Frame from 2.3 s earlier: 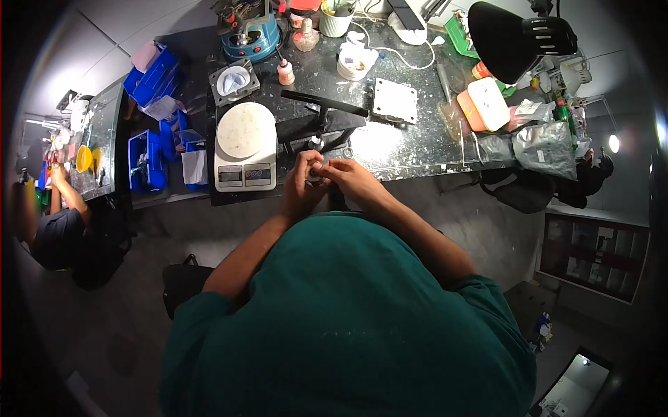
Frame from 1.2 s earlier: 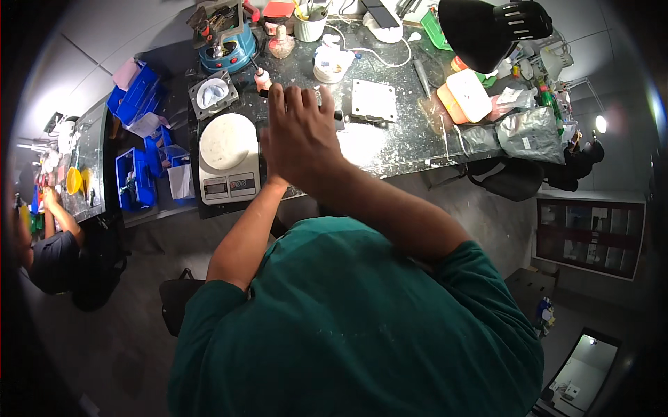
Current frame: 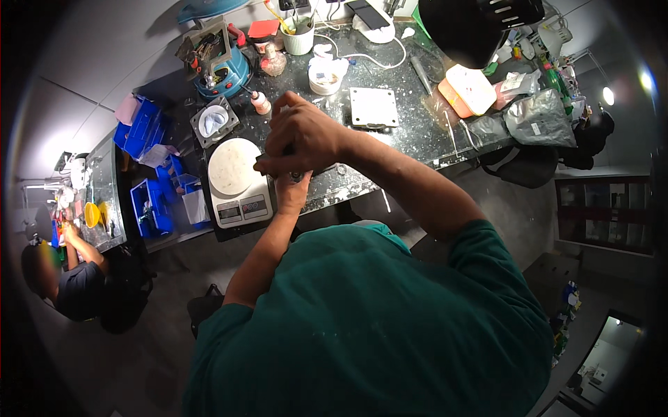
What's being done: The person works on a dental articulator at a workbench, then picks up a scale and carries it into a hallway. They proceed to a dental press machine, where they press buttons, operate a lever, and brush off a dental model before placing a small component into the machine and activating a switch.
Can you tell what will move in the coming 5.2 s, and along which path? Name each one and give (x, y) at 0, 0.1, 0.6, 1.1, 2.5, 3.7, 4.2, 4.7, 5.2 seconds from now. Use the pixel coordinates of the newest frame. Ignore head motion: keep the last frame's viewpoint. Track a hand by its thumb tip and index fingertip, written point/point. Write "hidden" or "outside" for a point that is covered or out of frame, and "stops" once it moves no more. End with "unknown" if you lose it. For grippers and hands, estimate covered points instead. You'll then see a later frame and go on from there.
small metal cylinder: (296, 176) (295, 179) hidden hidden hidden (311, 165) stops
left hand: (310, 167)/(290, 151) (312, 166)/(296, 150) (313, 165)/(304, 154) (319, 160)/(309, 154) (315, 166)/(326, 156) (329, 162)/(319, 151) (329, 158)/(318, 159) (327, 157)/(316, 159) (319, 160)/(312, 162)
right hand: (264, 174)/(287, 165) (269, 176)/(284, 169) (279, 176)/(259, 165) (283, 174)/(257, 150) (304, 158)/(273, 121) (290, 161)/(315, 143) (319, 148)/(282, 143) (311, 151)/(310, 130) (309, 153)/(314, 142)

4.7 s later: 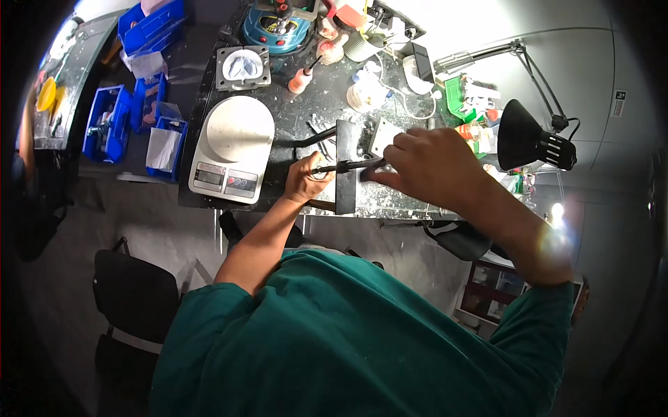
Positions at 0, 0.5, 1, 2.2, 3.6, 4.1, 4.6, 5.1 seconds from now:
left hand: (331, 167)/(321, 164) (324, 167)/(318, 166) (322, 166)/(315, 167) (321, 165)/(314, 163) (315, 167)/(321, 169) (316, 174)/(317, 161) (319, 178)/(315, 165) (327, 179)/(327, 165)
right hand: (375, 168)/(385, 149) (376, 170)/(388, 164) (384, 170)/(382, 152) (366, 169)/(371, 150) (361, 160)/(343, 116) (373, 153)/(367, 127) (361, 176)/(344, 128) (381, 170)/(351, 156)

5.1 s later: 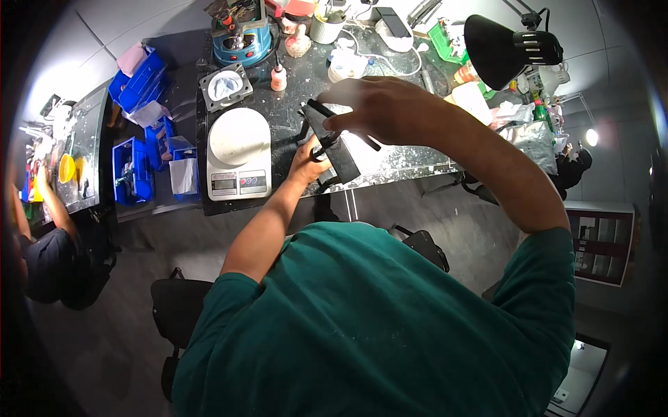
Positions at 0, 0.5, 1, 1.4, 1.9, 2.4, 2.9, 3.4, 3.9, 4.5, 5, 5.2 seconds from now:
black metal screw press with T-handle: (330, 144) (346, 125) (372, 109) (374, 116) (368, 181) (373, 150) (381, 137) (371, 138) (364, 129) (366, 130) (362, 131) (356, 129)
small metal cylinder: (316, 155) (321, 146) (320, 134) (319, 138) (320, 187) (322, 164) (334, 154) (326, 157) (319, 145) (323, 142) (315, 145) (314, 141)
left hand: (330, 158)/(326, 145) (334, 144)/(322, 140) (339, 136)/(322, 125) (329, 142)/(315, 129) (331, 196)/(321, 187) (335, 172)/(322, 164) (344, 160)/(331, 158) (339, 163)/(324, 163) (334, 152)/(317, 146) (334, 151)/(320, 142) (325, 153)/(311, 146) (322, 145)/(309, 139)
right hand: (347, 126)/(306, 122) (378, 84)/(361, 59) (474, 54)/(465, 27) (459, 65)/(450, 33) (432, 174)/(429, 150) (427, 153)/(423, 121) (434, 117)/(424, 100) (419, 129)/(410, 106) (408, 121)/(405, 108) (408, 100)/(397, 108) (418, 130)/(407, 116) (403, 113)/(398, 102)

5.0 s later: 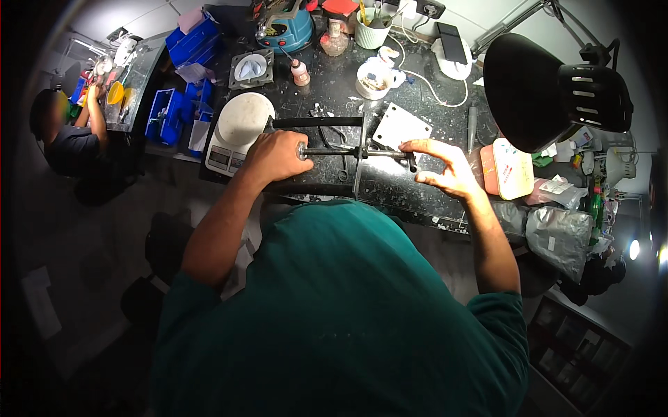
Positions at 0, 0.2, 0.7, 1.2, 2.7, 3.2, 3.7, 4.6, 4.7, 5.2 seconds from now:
black metal screw press with T-handle: (350, 153) (351, 148) (357, 172) (349, 148) (338, 153) (341, 148) (341, 160) (337, 155) (345, 170) (340, 185)
small metal cylinder: (302, 151) (304, 146) (310, 172) (301, 159) (293, 170) (297, 163) (293, 169) (288, 166) (296, 178) (303, 201)
left hand: (308, 162)/(299, 151) (310, 153)/(301, 143) (316, 183)/(310, 179) (311, 172)/(300, 167) (307, 183)/(298, 183) (299, 162)/(293, 165) (302, 173)/(294, 172) (299, 172)/(288, 171) (307, 188)/(295, 184) (309, 213)/(305, 208)
right hand: (413, 173)/(406, 152) (410, 148)/(413, 134) (422, 194)/(413, 141) (410, 153)/(401, 124) (411, 174)/(397, 116) (384, 129)/(396, 125) (407, 172)/(390, 123) (392, 142)/(383, 111) (404, 171)/(381, 134) (393, 213)/(379, 154)

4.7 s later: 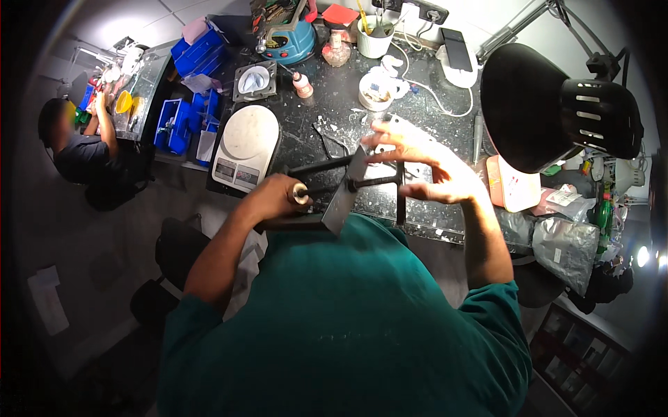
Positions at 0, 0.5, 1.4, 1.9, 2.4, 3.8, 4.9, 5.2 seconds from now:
black metal screw press with T-handle: (343, 188) (340, 202) (343, 204) (344, 204) (344, 203) (339, 199) (323, 177) (334, 189)
small metal cylinder: (299, 193) (305, 215) (307, 215) (305, 214) (305, 214) (304, 212) hidden hidden
left hand: (308, 203)/(297, 199) (311, 227)/(308, 221) (309, 221)/(310, 216) (311, 222)/(308, 217) (311, 221)/(307, 217) (309, 222)/(306, 221) (323, 217)/(325, 186) (321, 225)/(331, 187)
right hand: (399, 194)/(376, 155) (388, 235)/(375, 174) (391, 244)/(379, 179) (392, 242)/(379, 178) (390, 240)/(379, 177) (376, 218)/(376, 170) (399, 186)/(377, 131) (388, 195)/(364, 140)

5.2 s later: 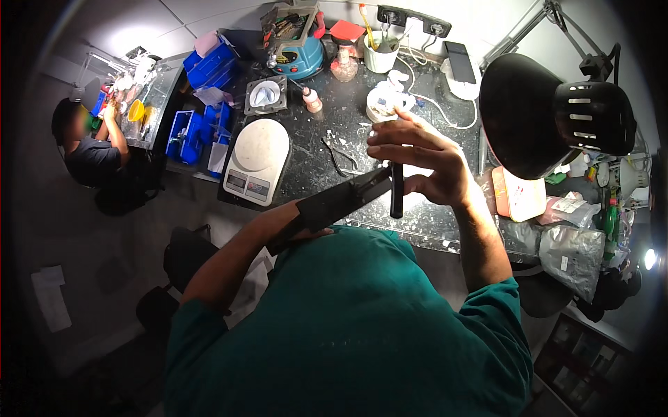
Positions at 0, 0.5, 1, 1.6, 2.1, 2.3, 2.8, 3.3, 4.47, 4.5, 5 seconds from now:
black metal screw press with T-handle: (344, 198) (342, 177) (344, 189) (352, 177) (347, 185) (351, 187) (356, 188) (343, 202) (351, 217) (351, 215) (357, 210)
small metal cylinder: hidden (309, 202) (320, 222) (314, 196) (322, 217) (324, 219) (327, 219) (316, 208) (321, 222) (320, 221) (325, 217)
left hand: (331, 234)/(342, 198) (319, 205)/(312, 205) (333, 233)/(327, 224) (322, 201)/(314, 201) (333, 232)/(329, 221) (333, 236)/(334, 216) (335, 230)/(323, 224) (325, 225)/(321, 217) (327, 228)/(327, 221) (328, 229)/(327, 221) (337, 224)/(327, 221)
right hand: (396, 201)/(374, 149) (376, 146)/(393, 150) (403, 187)/(384, 140) (384, 137)/(403, 147) (409, 192)/(385, 133) (411, 189)/(388, 135) (381, 152)/(407, 150) (353, 207)/(369, 183) (363, 218)/(375, 195) (363, 218)/(375, 195) (377, 204)/(389, 191)

